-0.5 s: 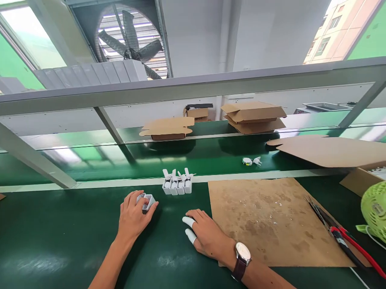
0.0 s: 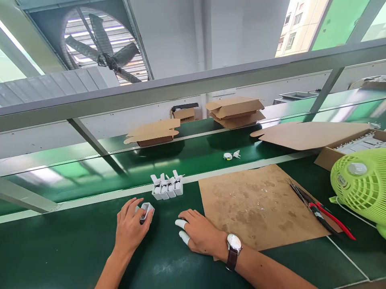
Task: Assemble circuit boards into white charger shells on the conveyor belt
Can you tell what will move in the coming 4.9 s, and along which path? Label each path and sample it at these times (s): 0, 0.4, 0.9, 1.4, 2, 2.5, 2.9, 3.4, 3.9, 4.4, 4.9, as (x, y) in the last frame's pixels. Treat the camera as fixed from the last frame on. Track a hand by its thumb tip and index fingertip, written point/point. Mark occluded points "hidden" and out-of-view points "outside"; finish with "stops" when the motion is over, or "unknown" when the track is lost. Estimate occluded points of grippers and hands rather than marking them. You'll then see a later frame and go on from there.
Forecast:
white charger shell: (147, 212) (166, 214) (169, 218) (171, 218) (171, 222) (172, 218) (170, 219) (172, 219) stops
circuit board with plug cap: (228, 156) (228, 156) (209, 162) (195, 175) (160, 224) (159, 216) (147, 218) (147, 215) (149, 213) stops
left hand: (149, 208)/(144, 217) (171, 216)/(169, 216) (172, 226)/(170, 206) (173, 229)/(171, 207) (174, 232)/(171, 207) (174, 230)/(168, 204) (172, 226)/(166, 204) (171, 224)/(169, 205) stops
right hand: (182, 233)/(179, 226) (188, 220)/(180, 213) (218, 166)/(215, 157) (207, 171)/(204, 169) (192, 219)/(186, 201) (193, 215)/(188, 198) (189, 223)/(179, 206) stops

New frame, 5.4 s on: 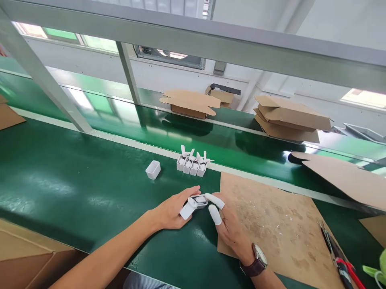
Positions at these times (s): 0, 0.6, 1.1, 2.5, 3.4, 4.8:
white charger shell: (198, 201) (141, 201) (170, 188) (187, 193) (190, 216) (195, 199)
left hand: (190, 211)/(199, 186) (191, 208)/(189, 178) (193, 206)/(192, 184) (189, 202)/(184, 201) (203, 223)/(200, 193) (195, 204)/(191, 176)
right hand: (209, 206)/(204, 193) (201, 206)/(192, 194) (204, 208)/(194, 197) (202, 209)/(194, 196) (203, 200)/(195, 201) (204, 205)/(198, 195)

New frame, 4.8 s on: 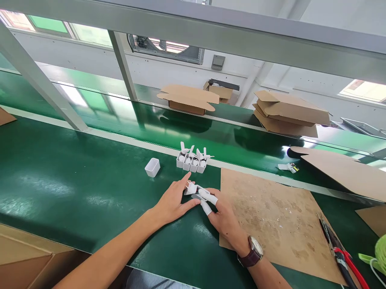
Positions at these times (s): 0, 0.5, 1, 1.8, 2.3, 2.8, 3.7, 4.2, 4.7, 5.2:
white charger shell: (198, 195) (200, 194) (207, 202) (208, 181) (210, 155) (175, 134) stops
white charger shell: (152, 167) (152, 167) (152, 167) (152, 167) (152, 167) (152, 167) (181, 173) (181, 180) (183, 180) (186, 181)
circuit board with plug cap: (291, 168) (291, 168) (291, 168) (291, 168) (291, 168) (291, 168) (220, 184) (190, 190) (197, 183) (205, 185)
row of white chargers: (191, 161) (191, 161) (191, 161) (191, 161) (197, 153) (199, 139) (151, 124) stops
left hand: (196, 200)/(192, 173) (197, 203)/(189, 171) (199, 209)/(198, 183) (184, 177)/(175, 157) (192, 157)/(185, 142) (195, 144)/(186, 132) (186, 171)/(189, 164) (188, 193)/(188, 167) (182, 191)/(188, 167) (184, 188)/(189, 167)
right hand: (205, 201)/(199, 191) (204, 203)/(197, 194) (205, 195)/(196, 194) (215, 171)/(218, 167) (209, 161)/(212, 153) (218, 154)/(219, 146) unknown

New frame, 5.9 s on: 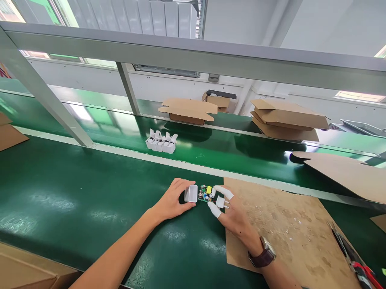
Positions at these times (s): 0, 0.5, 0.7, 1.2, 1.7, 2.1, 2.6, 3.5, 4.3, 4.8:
white charger shell: (191, 193) (192, 196) (193, 197) (193, 197) (193, 198) (194, 198) (197, 204) (202, 200) (200, 201) (201, 205)
circuit board with plug cap: (206, 193) (202, 197) (201, 198) (203, 197) (203, 197) (204, 197) (205, 205) hidden hidden hidden
left hand: (191, 202)/(195, 184) (194, 202)/(198, 183) (194, 202)/(200, 185) (195, 203)/(200, 187) (195, 203)/(200, 187) (195, 204)/(201, 187) (196, 211)/(203, 194) (198, 206)/(194, 177) (197, 204)/(195, 179) (201, 215)/(192, 174)
right hand: (213, 202)/(213, 187) (211, 208)/(207, 191) (212, 208)/(208, 191) (213, 208)/(208, 192) (215, 211)/(207, 193) (216, 212)/(204, 196) (205, 211)/(204, 194) (207, 208)/(199, 201) (206, 209)/(198, 198) (208, 214)/(198, 202)

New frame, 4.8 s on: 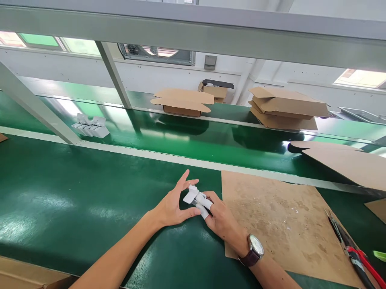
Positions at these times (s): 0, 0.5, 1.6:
left hand: (198, 210)/(187, 169) (201, 209)/(195, 176) (197, 198)/(193, 173)
right hand: (206, 208)/(194, 197) (205, 191)/(197, 191) (205, 199)/(202, 190)

